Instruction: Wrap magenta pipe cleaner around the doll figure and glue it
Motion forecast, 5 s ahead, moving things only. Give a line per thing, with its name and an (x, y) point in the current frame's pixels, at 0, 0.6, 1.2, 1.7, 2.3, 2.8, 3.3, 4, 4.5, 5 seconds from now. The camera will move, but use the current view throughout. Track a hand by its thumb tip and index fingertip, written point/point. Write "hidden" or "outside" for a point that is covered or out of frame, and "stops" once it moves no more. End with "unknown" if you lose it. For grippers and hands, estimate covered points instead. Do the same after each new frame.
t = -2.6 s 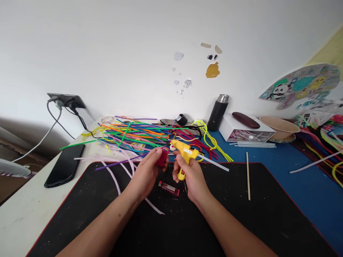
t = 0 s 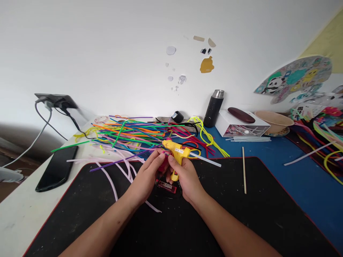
yellow hot glue gun: (177, 152) (178, 152) (177, 153) (177, 152) (177, 153) (178, 151) (187, 149) (194, 154) (195, 154) (192, 154)
magenta pipe-cleaner-wrapped doll body: (164, 161) (164, 161) (164, 162) (164, 161) (165, 162) (164, 160) (149, 150) (148, 152) (150, 154) (153, 155)
left hand: (166, 153)/(168, 158) (166, 154)/(168, 157) (166, 153)/(167, 157) (166, 153)/(165, 160) (168, 154)/(168, 157) (165, 151)/(166, 157) (149, 141)/(150, 149) (148, 142)/(150, 151) (151, 143)/(153, 153) (154, 145)/(155, 153)
right hand: (168, 154)/(168, 163) (168, 154)/(169, 163) (169, 154)/(168, 162) (172, 151)/(170, 167) (171, 152)/(169, 164) (176, 149)/(170, 164) (187, 143)/(178, 149) (193, 145)/(186, 159) (193, 145)/(186, 157) (190, 148)/(187, 162)

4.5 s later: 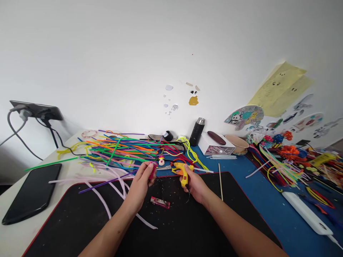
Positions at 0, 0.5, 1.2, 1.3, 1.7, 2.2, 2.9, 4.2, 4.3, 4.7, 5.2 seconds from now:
yellow hot glue gun: (183, 170) (180, 170) (176, 171) stops
magenta pipe-cleaner-wrapped doll body: (152, 171) (154, 172) (158, 174) (158, 173) (159, 169) (161, 173) (163, 176) (166, 179) (167, 179) (166, 179) (165, 175)
left hand: (155, 162)/(153, 170) (156, 163)/(154, 170) (157, 166)/(161, 169) (156, 166)/(160, 168) (160, 166)/(159, 164) (164, 172)/(163, 164) (165, 176)/(165, 169) (167, 177)/(165, 173) (167, 178)/(165, 173) (167, 178)/(166, 173) (164, 178)/(164, 170)
right hand: (184, 162)/(178, 173) (181, 165)/(178, 178) (177, 175)/(177, 182) (173, 174)/(171, 179) (164, 171)/(162, 170) (164, 172)/(161, 172) (168, 172)/(165, 175) (171, 171)/(171, 177) (171, 171)/(171, 177) (171, 171)/(171, 176) (171, 171)/(169, 174)

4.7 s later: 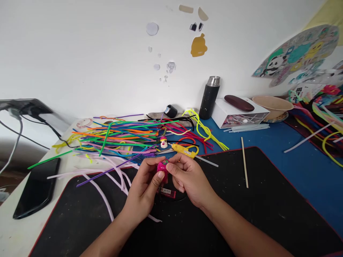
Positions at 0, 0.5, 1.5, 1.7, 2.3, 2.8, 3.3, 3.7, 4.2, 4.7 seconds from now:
magenta pipe-cleaner-wrapped doll body: (162, 171) (161, 165) (161, 167) (161, 167) (162, 169) (162, 169) (162, 169) (160, 169) (170, 171) (165, 166)
left hand: (162, 171)/(163, 162) (160, 169)/(161, 158) (161, 171)/(163, 159) (161, 171)/(162, 160) (162, 172)/(162, 160) (161, 174)/(161, 162) (162, 174)/(162, 161) (163, 171)/(163, 159) (172, 182)/(167, 156) (170, 173)/(164, 155)
right hand: (166, 163)/(170, 166) (167, 162)/(168, 163) (166, 163)/(168, 166) (167, 163)/(168, 167) (168, 163)/(170, 167) (169, 163)/(170, 168) (171, 161)/(170, 168) (174, 158)/(167, 165) (175, 159)/(171, 166) (174, 156)/(169, 156)

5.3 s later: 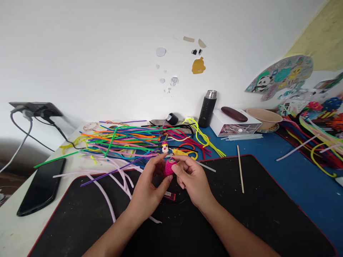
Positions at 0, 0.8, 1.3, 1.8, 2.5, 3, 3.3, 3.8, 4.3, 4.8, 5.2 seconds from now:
magenta pipe-cleaner-wrapped doll body: (170, 168) (169, 167) (169, 168) (168, 169) (168, 169) (165, 168) (163, 169) (164, 173) (166, 167) stops
left hand: (170, 174)/(168, 155) (167, 171)/(168, 164) (168, 173)/(166, 165) (168, 172)/(166, 166) (168, 171)/(166, 166) (165, 168)/(165, 159) (162, 164)/(165, 157) (163, 163)/(169, 158) (169, 168)/(168, 158) (168, 167)/(165, 162) (169, 170)/(166, 162)
right hand: (173, 163)/(171, 160) (169, 168)/(170, 161) (169, 168)/(169, 163) (169, 168)/(168, 165) (168, 170)/(166, 165) (172, 165)/(169, 160) (171, 164)/(168, 161) (168, 168)/(167, 167) (170, 165)/(165, 163) (170, 164)/(167, 166) (169, 165)/(168, 167)

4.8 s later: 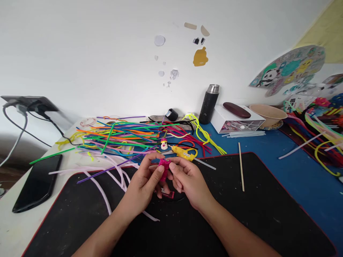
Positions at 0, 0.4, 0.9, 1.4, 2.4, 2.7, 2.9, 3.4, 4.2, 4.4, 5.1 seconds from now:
left hand: (166, 165)/(164, 159) (168, 168)/(164, 160) (168, 170)/(163, 165) (168, 169)/(164, 165) (165, 173)/(166, 166) (165, 173)/(168, 166) (169, 171)/(166, 155) (172, 176)/(163, 155) (164, 166)/(163, 155) (164, 165)/(162, 153) (165, 167)/(164, 156)

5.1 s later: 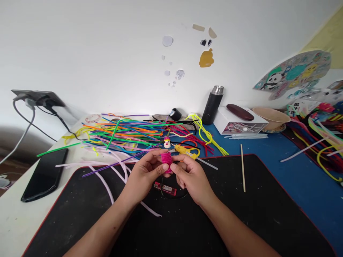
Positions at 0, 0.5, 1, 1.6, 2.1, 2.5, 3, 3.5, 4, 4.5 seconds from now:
left hand: (170, 164)/(169, 153) (172, 166)/(170, 149) (174, 170)/(170, 149) (173, 170)/(170, 148) (170, 167)/(170, 150) (168, 164)/(168, 148) (171, 167)/(169, 147) (171, 165)/(169, 150) (168, 162)/(169, 148) (164, 157)/(168, 150)

